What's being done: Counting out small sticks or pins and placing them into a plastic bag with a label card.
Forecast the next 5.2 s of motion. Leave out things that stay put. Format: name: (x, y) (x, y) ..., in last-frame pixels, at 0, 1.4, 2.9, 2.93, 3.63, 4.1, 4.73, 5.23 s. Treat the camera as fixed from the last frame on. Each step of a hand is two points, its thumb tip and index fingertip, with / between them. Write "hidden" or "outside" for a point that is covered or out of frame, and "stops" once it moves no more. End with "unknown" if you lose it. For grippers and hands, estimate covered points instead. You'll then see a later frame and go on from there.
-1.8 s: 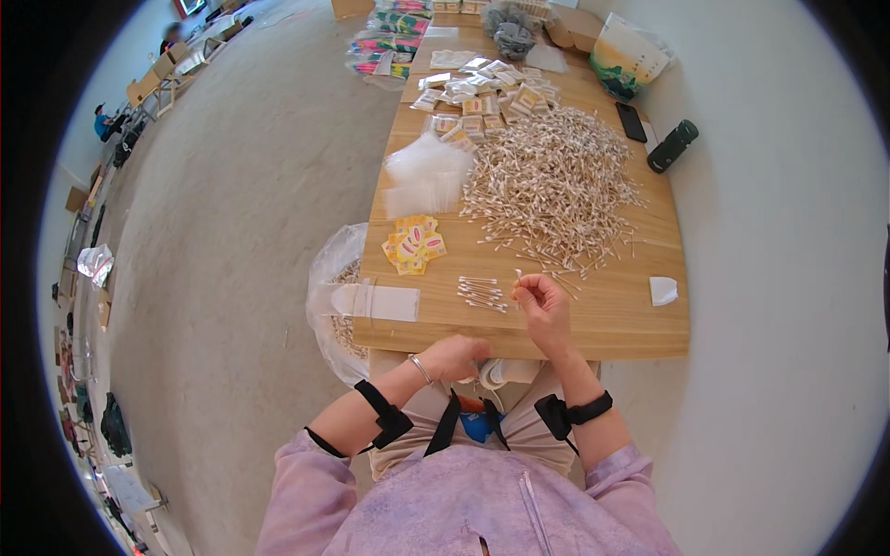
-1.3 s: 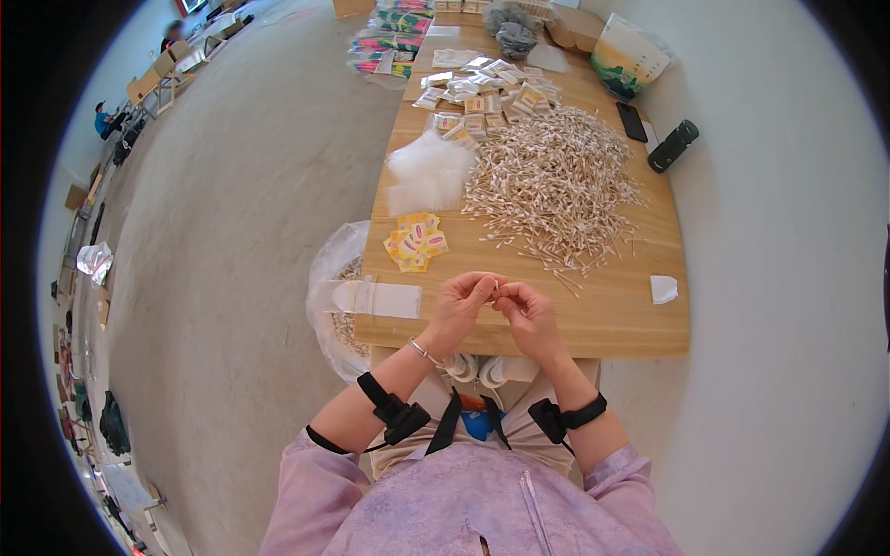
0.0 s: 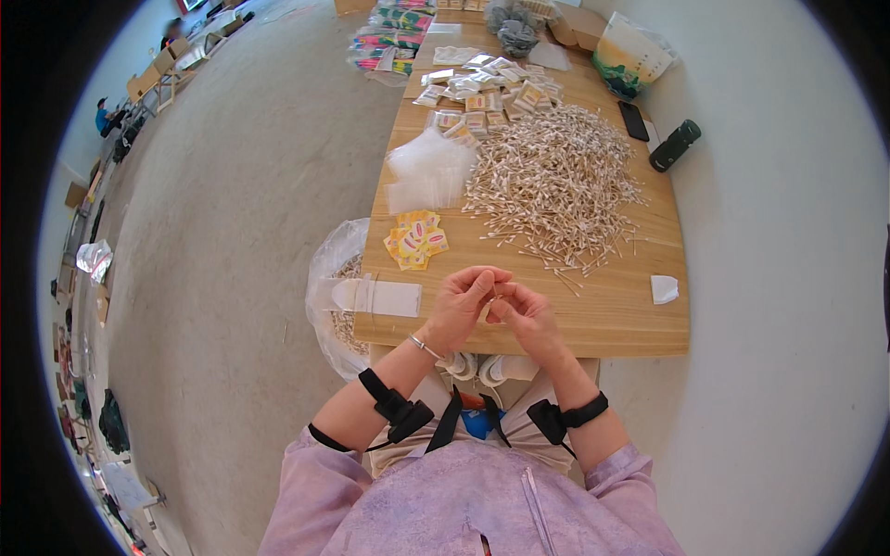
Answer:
left hand: (489, 276)/(505, 277) (490, 308)/(486, 277) (448, 268)/(452, 256) (447, 267)/(450, 255) (450, 273)/(457, 262) (447, 272)/(453, 261) (450, 265)/(455, 251) (446, 266)/(452, 252)
right hand: (497, 298)/(487, 302) (562, 291)/(574, 278) (485, 310)/(510, 272) (489, 306)/(516, 269) (477, 313)/(498, 270) (469, 320)/(484, 277) (502, 273)/(512, 255) (493, 283)/(488, 272)

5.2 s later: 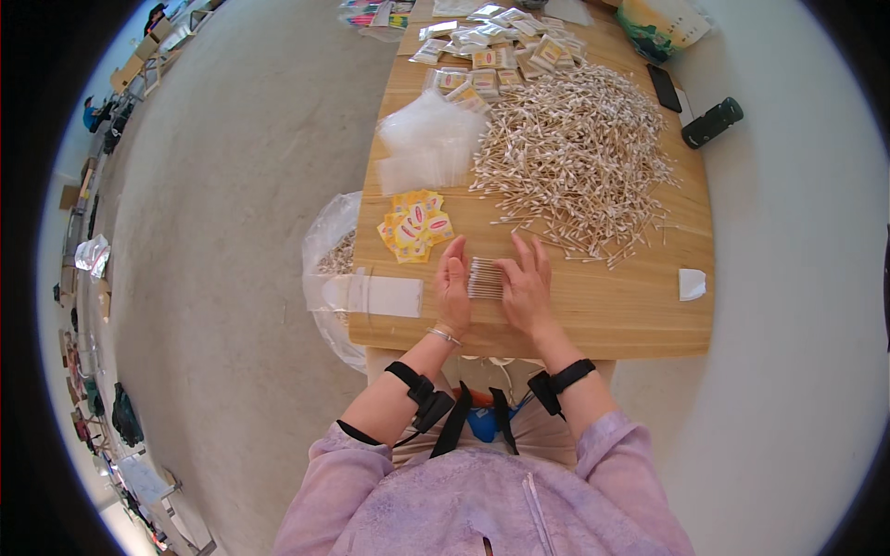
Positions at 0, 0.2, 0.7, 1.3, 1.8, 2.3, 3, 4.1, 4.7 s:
right hand: (505, 274)/(499, 260) (507, 267)/(502, 255) (507, 279)/(508, 258) (497, 285)/(510, 250) (510, 270)/(515, 243) (465, 316)/(494, 265) (484, 302)/(497, 262) stops

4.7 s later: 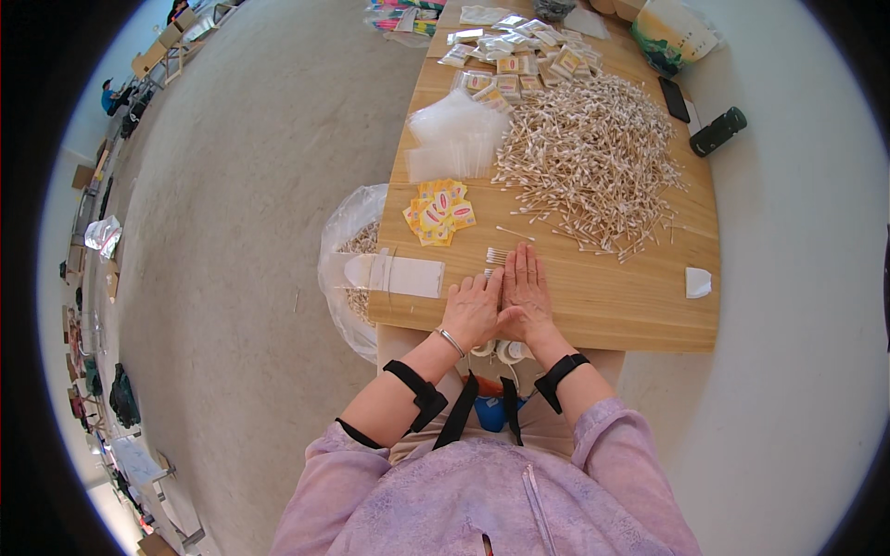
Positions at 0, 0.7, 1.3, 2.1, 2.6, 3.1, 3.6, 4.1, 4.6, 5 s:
bunch of cotton swabs: (498, 260) (499, 264) (503, 266) (494, 276) (488, 283) (470, 283) (429, 275) (410, 278) stops
left hand: (520, 312)/(498, 266) (516, 297)/(497, 257) (502, 289)/(494, 252) (492, 247)/(489, 242) (468, 256)/(476, 240) (455, 252)/(466, 238) (406, 251)/(422, 236) (386, 256)/(399, 240) (384, 256)/(401, 242) (382, 284)/(378, 241)

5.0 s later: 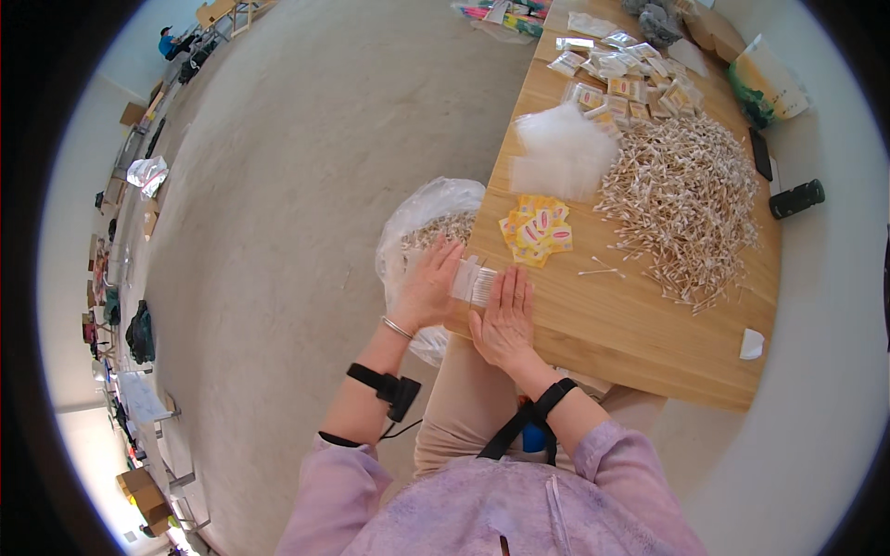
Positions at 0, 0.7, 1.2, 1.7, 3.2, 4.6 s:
bunch of cotton swabs: (484, 286) (456, 278) (445, 274) (451, 275) (450, 274) (461, 277)
small clear plastic bag: (458, 278) (445, 276) (438, 271) (449, 274) (451, 274) (461, 277)
left hand: (459, 290)/(464, 245) (441, 290)/(443, 245) (441, 268)/(440, 260) (444, 255)/(441, 268) (431, 280)/(434, 264) (448, 254)/(442, 269)
right hand: (472, 316)/(503, 272) (435, 308)/(468, 264) (427, 306)/(461, 259) (440, 306)/(473, 260) (470, 300)/(473, 295) (541, 228)/(564, 211)

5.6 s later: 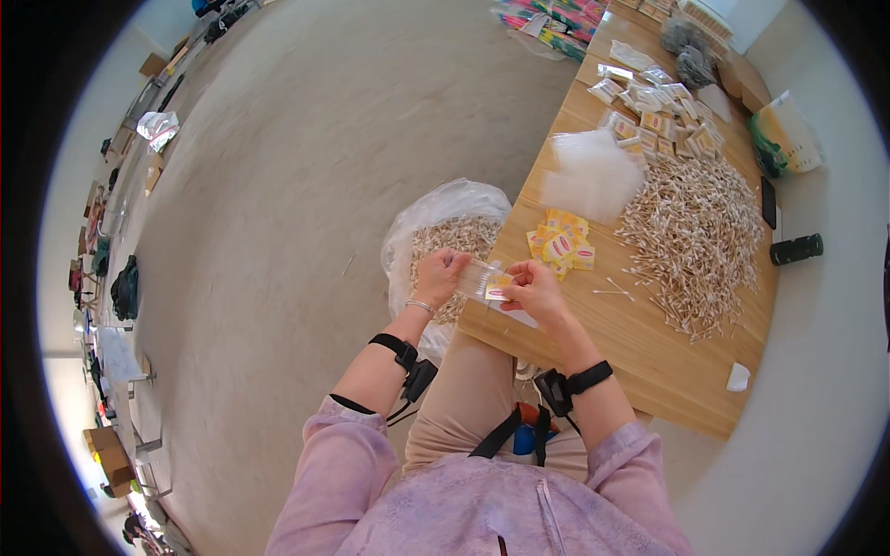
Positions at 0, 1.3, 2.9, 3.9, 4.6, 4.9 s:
yellow label card: (498, 286) (482, 279) (479, 276) (465, 274) stops
bunch of cotton swabs: hidden hidden hidden (670, 316) (613, 289) (612, 287)
left hand: (469, 255)/(462, 265) (473, 255)/(464, 263) (469, 251)/(463, 260) (585, 328)/(586, 324) (588, 330)/(587, 326) (592, 332)/(592, 326)
right hand: (505, 280)/(508, 276) (489, 270)/(490, 258) (516, 301)/(520, 289) (673, 317)/(688, 309) (668, 298)/(674, 280) (629, 283)/(629, 267)

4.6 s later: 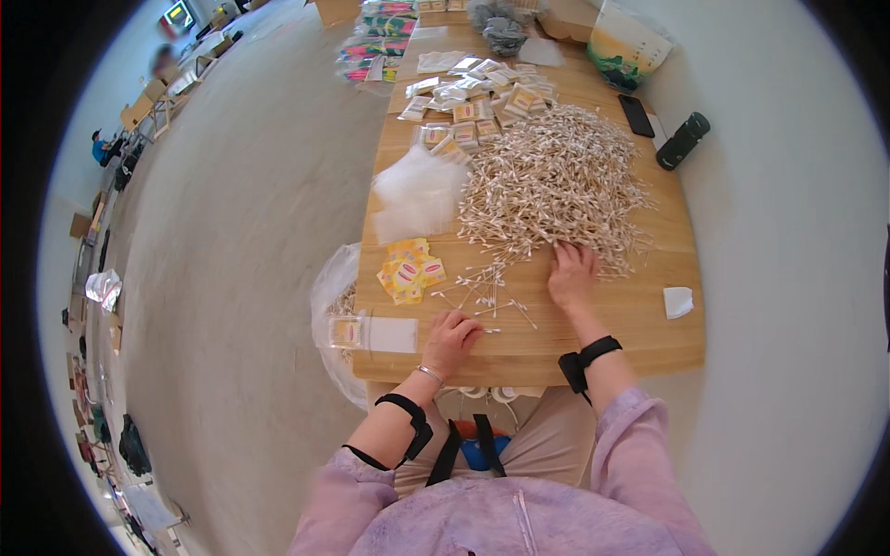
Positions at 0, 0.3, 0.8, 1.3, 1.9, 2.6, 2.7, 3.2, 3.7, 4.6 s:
bunch of cotton swabs: (485, 285) (484, 283) (528, 284) (526, 284) (480, 291) (494, 296) (491, 298) (483, 312) stops
left hand: (479, 333)/(476, 329) (483, 333)/(480, 328) (479, 334)/(477, 327) (458, 318)/(458, 307) (482, 332)/(482, 325) (473, 292)/(476, 284) (470, 300)/(470, 296) (481, 332)/(471, 296) (489, 333)/(477, 295) (467, 316)/(468, 295)
right hand: (555, 265)/(553, 245) (500, 272)/(494, 257) (534, 297)/(537, 281) (526, 326)/(534, 312) (493, 312)/(494, 307) (518, 290)/(517, 276) (519, 289)/(518, 275) (501, 303)/(497, 285) (509, 305)/(503, 294) (512, 311)/(510, 296)

